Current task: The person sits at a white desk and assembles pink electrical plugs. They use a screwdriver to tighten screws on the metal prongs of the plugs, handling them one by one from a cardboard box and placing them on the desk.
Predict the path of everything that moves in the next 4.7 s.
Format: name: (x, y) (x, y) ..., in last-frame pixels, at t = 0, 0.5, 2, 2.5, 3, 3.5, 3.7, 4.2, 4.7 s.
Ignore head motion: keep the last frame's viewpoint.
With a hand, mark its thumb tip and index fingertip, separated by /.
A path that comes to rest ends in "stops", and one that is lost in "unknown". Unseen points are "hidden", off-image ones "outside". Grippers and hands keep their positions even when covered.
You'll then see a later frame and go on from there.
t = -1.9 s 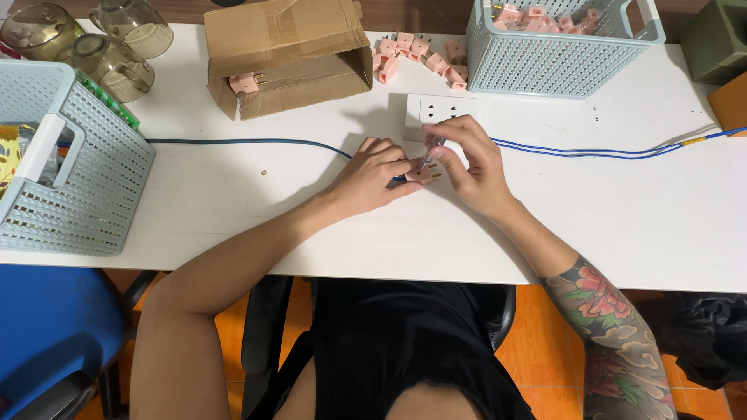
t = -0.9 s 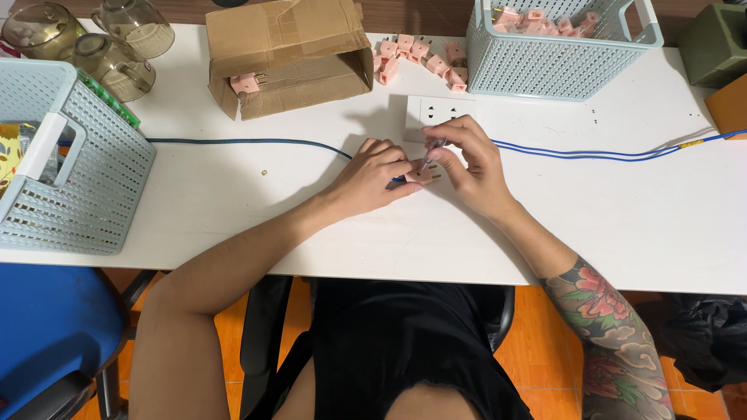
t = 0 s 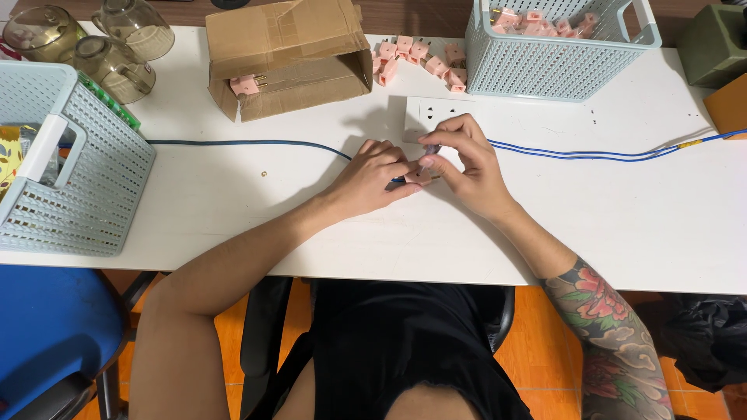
clear-handled screwdriver: (430, 153) (430, 152) (439, 186) (440, 181) (457, 151) (462, 140) (444, 158) (440, 179) (439, 178)
pink plug on blue cable: (418, 175) (418, 175) (376, 127) (373, 123) (375, 129) (380, 135) (388, 144) (411, 176) (408, 181)
pink plug cover: (418, 174) (418, 174) (376, 127) (374, 123) (376, 129) (380, 136) (389, 144) (412, 176) (409, 180)
white socket box: (438, 115) (438, 115) (438, 115) (438, 115) (435, 118) (439, 100) (441, 107) stops
left hand: (417, 189)/(416, 171) (418, 190)/(416, 169) (358, 112)/(364, 97) (356, 109)/(361, 94) (358, 115)/(367, 104) (367, 125)/(374, 112) (377, 135)/(385, 121) (405, 176)/(412, 165) (404, 195)/(413, 159)
right hand: (428, 155)/(422, 135) (431, 151)/(422, 128) (420, 185)/(404, 178) (426, 178)/(402, 168) (435, 146)/(432, 120) (441, 132)/(438, 116) (409, 165)/(413, 136) (413, 191)/(416, 170) (415, 196)/(417, 177)

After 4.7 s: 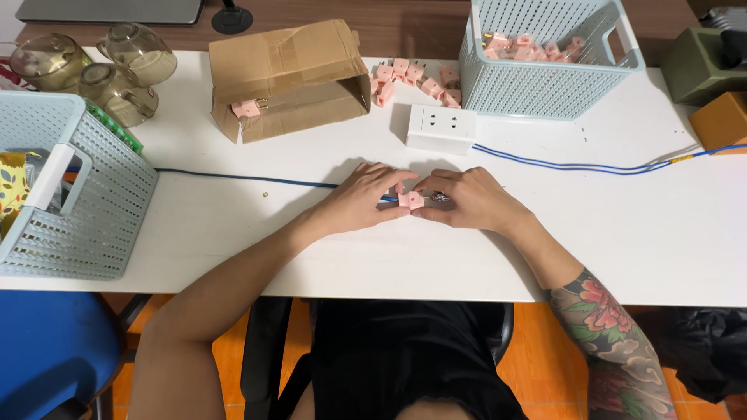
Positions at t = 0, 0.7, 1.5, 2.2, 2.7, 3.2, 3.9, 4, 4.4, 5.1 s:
clear-handled screwdriver: (441, 197) (467, 173) (454, 155) (463, 146) (468, 148) (464, 151) (468, 154) (465, 154) (465, 154) (449, 168)
pink plug cover: (412, 199) (434, 172) (439, 177) stops
left hand: (407, 213)/(415, 178) (412, 214)/(414, 193) (416, 207)/(415, 188) (423, 205)/(427, 176) unknown
right hand: (418, 215)/(419, 196) (441, 182)/(445, 158) (442, 164)/(440, 141) (458, 148)/(457, 128) (460, 150)/(463, 127) (457, 155)/(458, 133) (465, 152)/(469, 128) (462, 152)/(467, 128) (461, 151)/(465, 128) (448, 170)/(445, 145)

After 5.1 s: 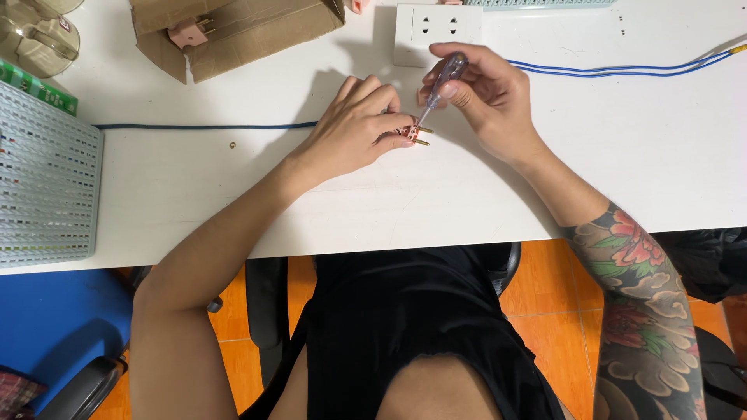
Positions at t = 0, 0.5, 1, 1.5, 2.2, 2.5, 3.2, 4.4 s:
clear-handled screwdriver: (441, 85) (436, 89) (436, 100) (433, 96) (433, 98) (433, 97) (465, 65) (438, 87)
left hand: (411, 140)/(410, 127) (417, 143)/(410, 130) (422, 144)/(409, 132) (418, 141)/(412, 129) (419, 139)/(410, 121) (420, 138)/(407, 122) (388, 99)/(391, 82) (404, 140)/(407, 135)
right hand: (440, 88)/(435, 52) (427, 97)/(429, 65) (427, 104)/(433, 66) (433, 97)/(436, 57) (431, 92)/(427, 68) (432, 95)/(426, 66) (475, 58)/(483, 19) (440, 85)/(440, 53)

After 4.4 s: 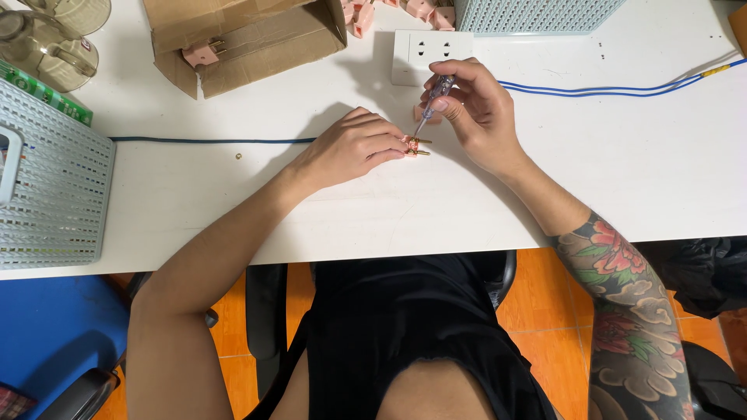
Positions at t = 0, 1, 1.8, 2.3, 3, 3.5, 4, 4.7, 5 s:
right hand: (436, 100)/(436, 71) (425, 106)/(417, 72) (435, 104)/(424, 75) (427, 106)/(424, 74) (429, 107)/(419, 78) (423, 107)/(418, 81) (430, 104)/(416, 81) (428, 102)/(421, 77) (433, 100)/(427, 64)

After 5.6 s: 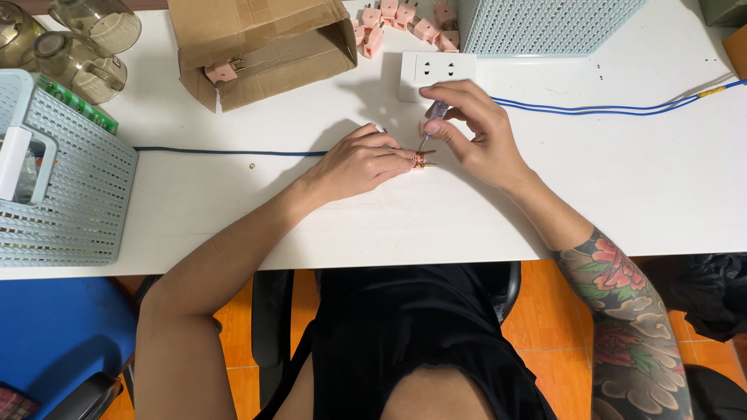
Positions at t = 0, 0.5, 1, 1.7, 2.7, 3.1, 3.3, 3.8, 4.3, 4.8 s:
clear-handled screwdriver: (432, 119) (431, 120) (431, 122) (434, 127) (429, 134) stops
right hand: (427, 124)/(423, 93) (429, 121)/(426, 87) (427, 124)/(422, 88) (428, 131)/(428, 103) (427, 139)/(418, 116) (426, 137)/(418, 114) (432, 130)/(417, 107) (426, 139)/(420, 116) (433, 134)/(416, 113) (436, 127)/(421, 108)

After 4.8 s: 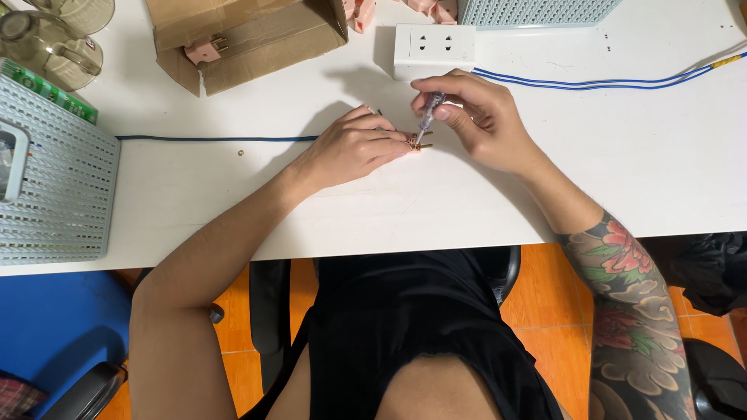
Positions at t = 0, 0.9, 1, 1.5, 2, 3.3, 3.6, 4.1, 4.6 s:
clear-handled screwdriver: (428, 117) (441, 134) (436, 137) (434, 139) (436, 139) (440, 143) (446, 128) (441, 132) (442, 133)
left hand: (405, 147)/(410, 149) (404, 154)/(408, 153) (404, 153)/(406, 154) (402, 153)/(404, 153) (402, 152)/(402, 152) (405, 154)/(406, 131) stops
right hand: (433, 108)/(416, 87) (415, 148)/(421, 134) (413, 148)/(419, 135) (415, 149)/(425, 146) (419, 151)/(428, 145) (419, 154)/(417, 147) (419, 143)/(422, 132) stops

